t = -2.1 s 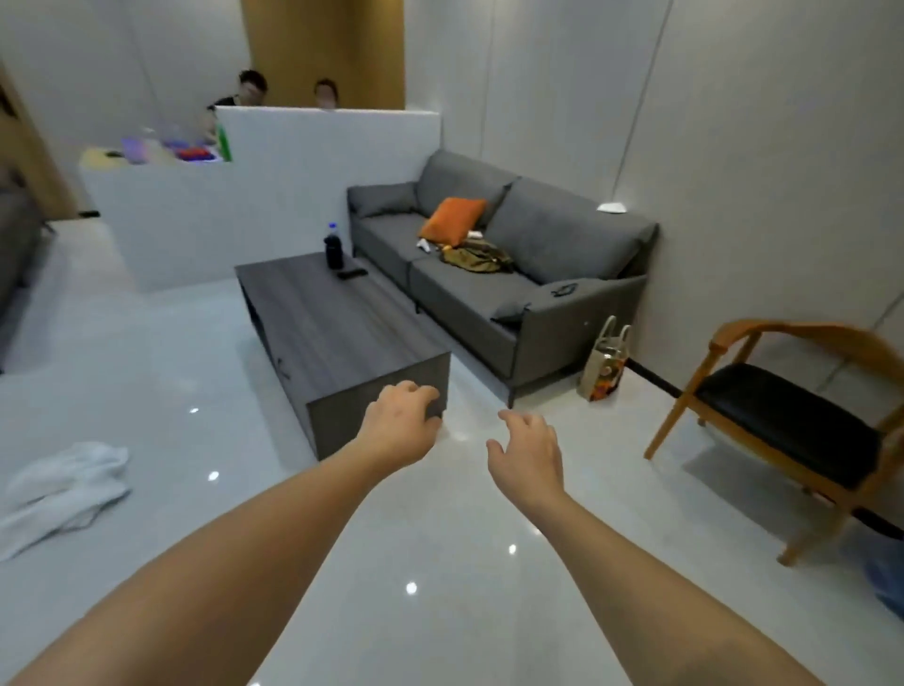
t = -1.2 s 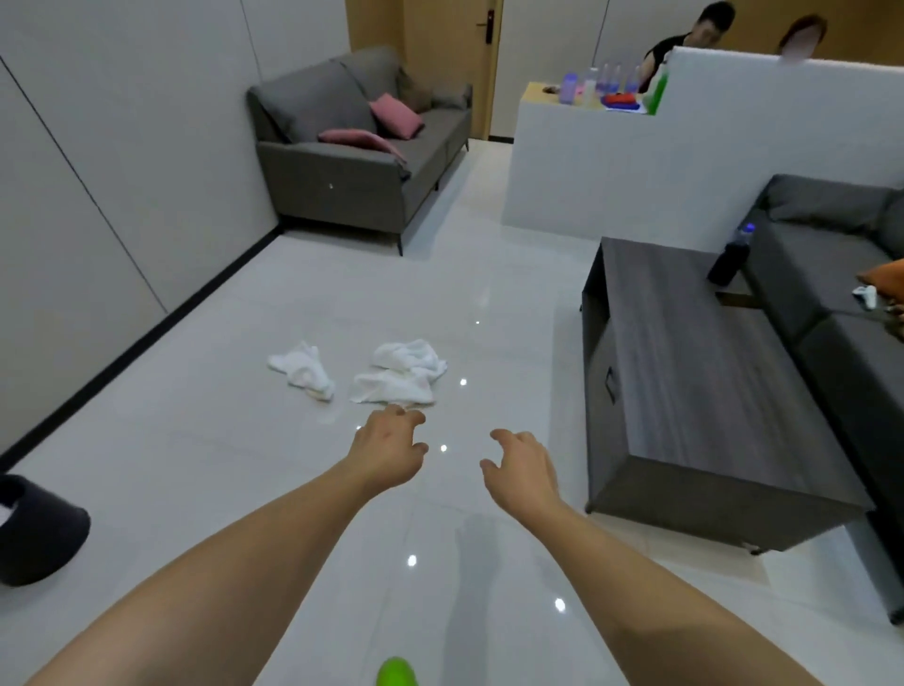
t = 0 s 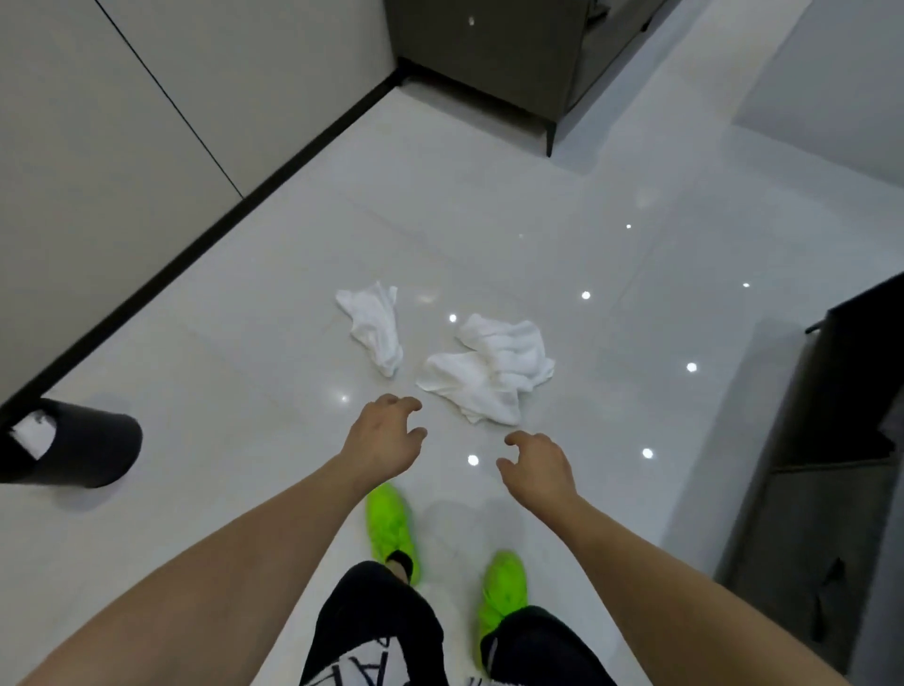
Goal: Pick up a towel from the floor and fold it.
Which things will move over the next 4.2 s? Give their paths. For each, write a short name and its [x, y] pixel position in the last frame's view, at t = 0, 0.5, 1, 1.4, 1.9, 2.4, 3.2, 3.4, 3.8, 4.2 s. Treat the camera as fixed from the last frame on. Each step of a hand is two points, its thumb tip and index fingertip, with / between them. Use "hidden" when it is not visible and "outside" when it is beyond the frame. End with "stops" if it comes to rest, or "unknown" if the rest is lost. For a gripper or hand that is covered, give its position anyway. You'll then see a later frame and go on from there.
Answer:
white towel: [469, 385] [469, 385] [461, 379] [478, 399] [605, 318] [818, 577] outside hidden outside outside
left hand: [421, 427]/[415, 403] [445, 405]/[441, 394] [454, 403]/[454, 393] [474, 367]/[476, 343] [679, 222]/[645, 233] outside unknown
right hand: [500, 458]/[509, 437] [471, 409]/[476, 399] [478, 404]/[476, 404] [499, 362]/[497, 361] [756, 185]/[762, 187] unknown

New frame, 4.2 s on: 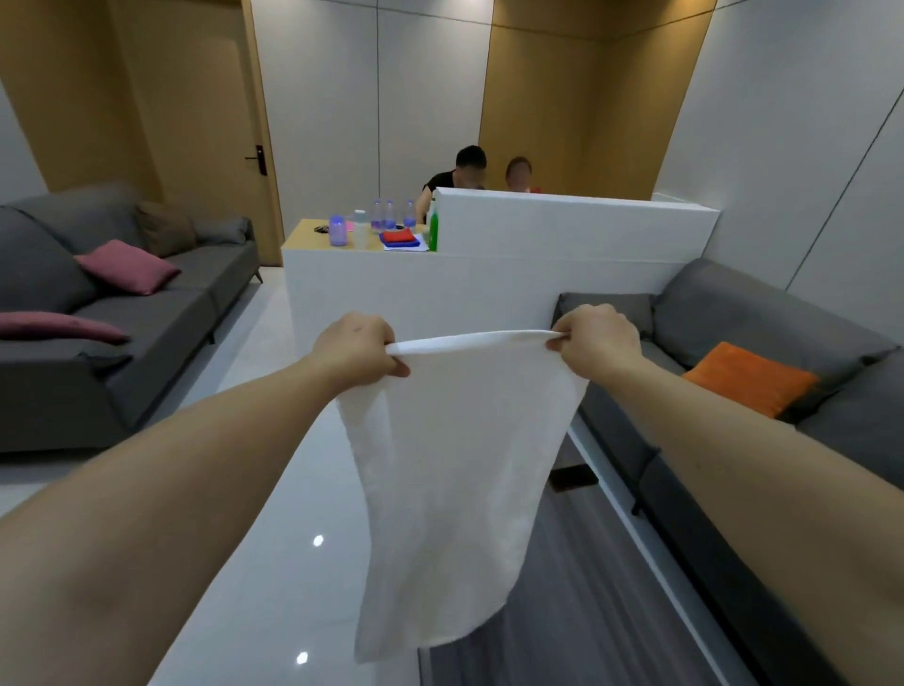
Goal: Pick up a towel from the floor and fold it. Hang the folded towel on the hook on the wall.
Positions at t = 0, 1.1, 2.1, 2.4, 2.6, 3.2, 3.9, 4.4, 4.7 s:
white towel: [449, 474] [573, 463] outside outside outside outside outside outside outside
left hand: [410, 367]/[392, 358] [496, 502]/[506, 510] outside [525, 656]/[523, 666] [513, 609]/[508, 613] outside outside outside unknown
right hand: [551, 335]/[550, 336] [666, 499]/[656, 503] outside [694, 669]/[690, 675] [649, 616]/[645, 619] outside outside outside outside

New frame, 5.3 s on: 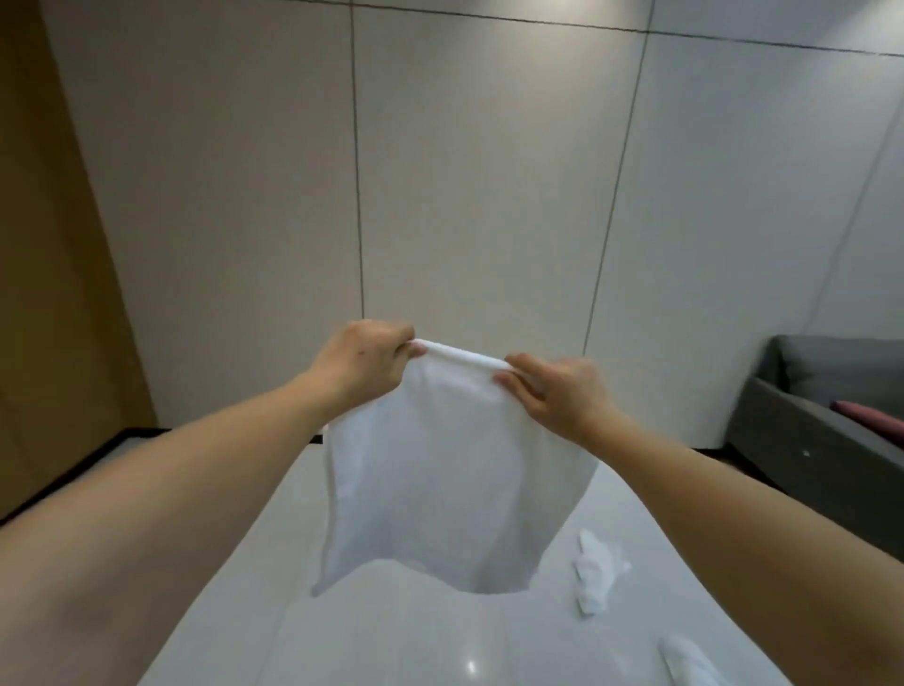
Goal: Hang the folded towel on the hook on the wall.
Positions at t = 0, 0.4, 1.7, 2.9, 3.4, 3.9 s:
white towel: [441, 470] [193, 395] outside outside outside outside
left hand: [417, 346]/[392, 356] [148, 328]/[129, 342] outside outside outside outside
right hand: [509, 378]/[520, 377] [257, 318]/[274, 331] outside outside outside outside

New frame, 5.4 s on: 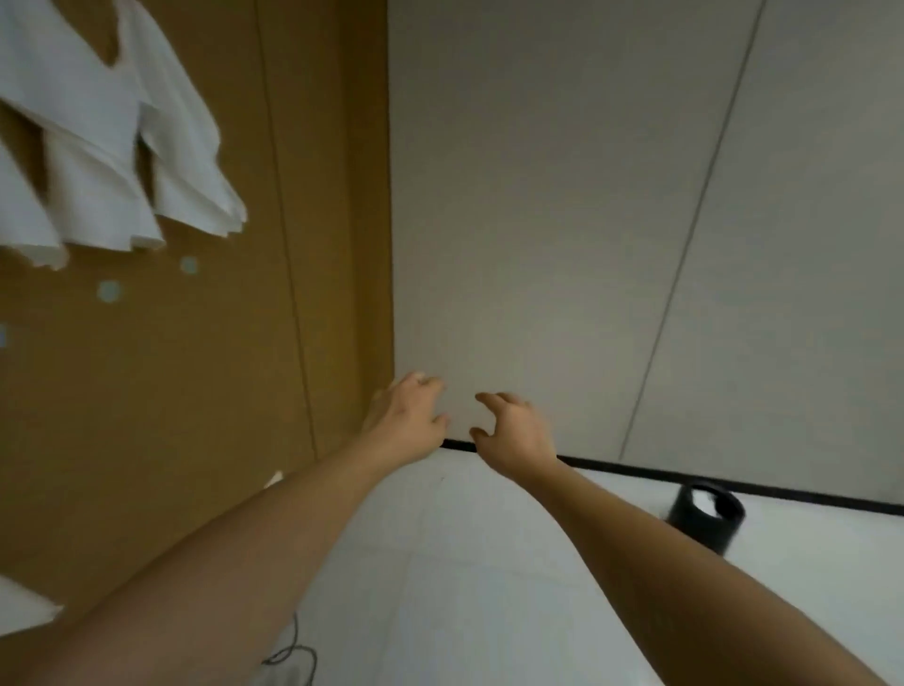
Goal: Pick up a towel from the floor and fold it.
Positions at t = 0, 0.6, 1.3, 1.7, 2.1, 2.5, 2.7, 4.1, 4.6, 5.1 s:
left hand: [449, 409]/[442, 377] outside outside outside outside outside outside outside outside outside
right hand: [474, 428]/[480, 391] outside outside outside outside outside outside outside outside outside

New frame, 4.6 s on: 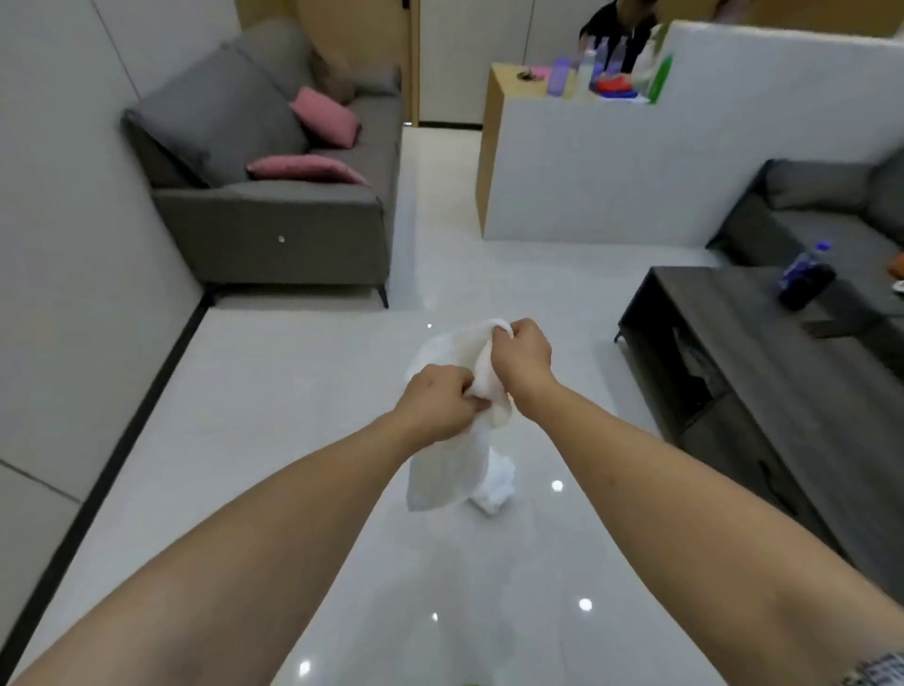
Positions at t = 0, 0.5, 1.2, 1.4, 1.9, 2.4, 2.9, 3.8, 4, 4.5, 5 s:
white towel: [455, 424] [525, 392] [683, 420] [780, 423] outside outside outside outside outside outside outside
left hand: [489, 397]/[469, 411] [568, 227]/[556, 252] [771, 202]/[739, 226] [875, 186]/[829, 201] outside outside outside outside outside outside outside
right hand: [503, 328]/[500, 337] [579, 321]/[566, 286] [800, 376]/[855, 377] outside outside outside outside outside outside outside outside

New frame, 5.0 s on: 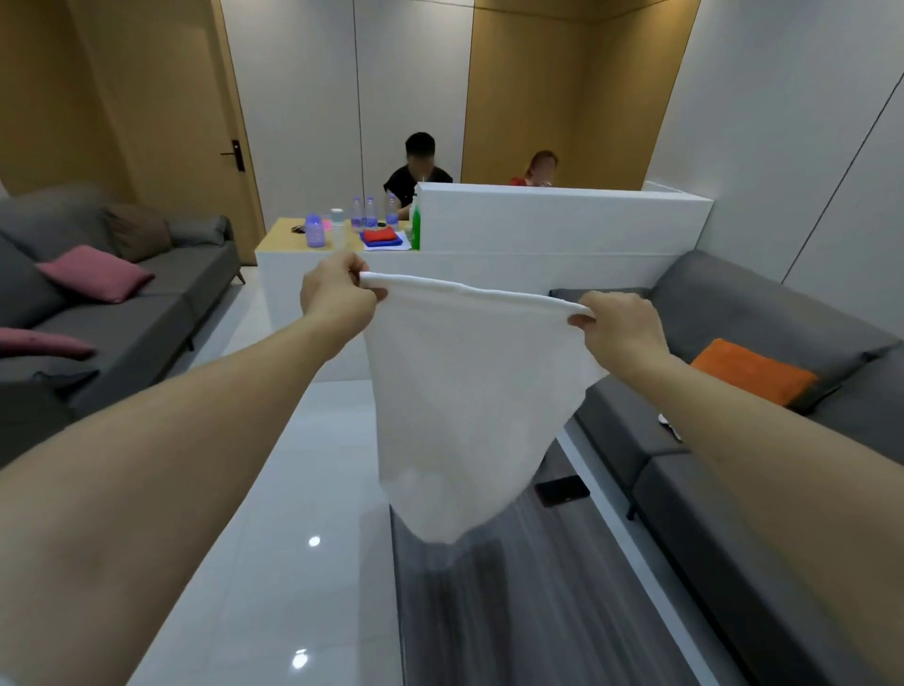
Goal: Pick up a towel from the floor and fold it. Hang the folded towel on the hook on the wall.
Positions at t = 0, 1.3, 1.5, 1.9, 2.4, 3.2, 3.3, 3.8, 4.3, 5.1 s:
white towel: [463, 396] outside outside outside outside outside outside outside hidden hidden
left hand: [381, 287]/[372, 277] outside outside outside outside outside outside outside unknown
right hand: [579, 310]/[594, 322] outside outside outside outside outside outside outside unknown

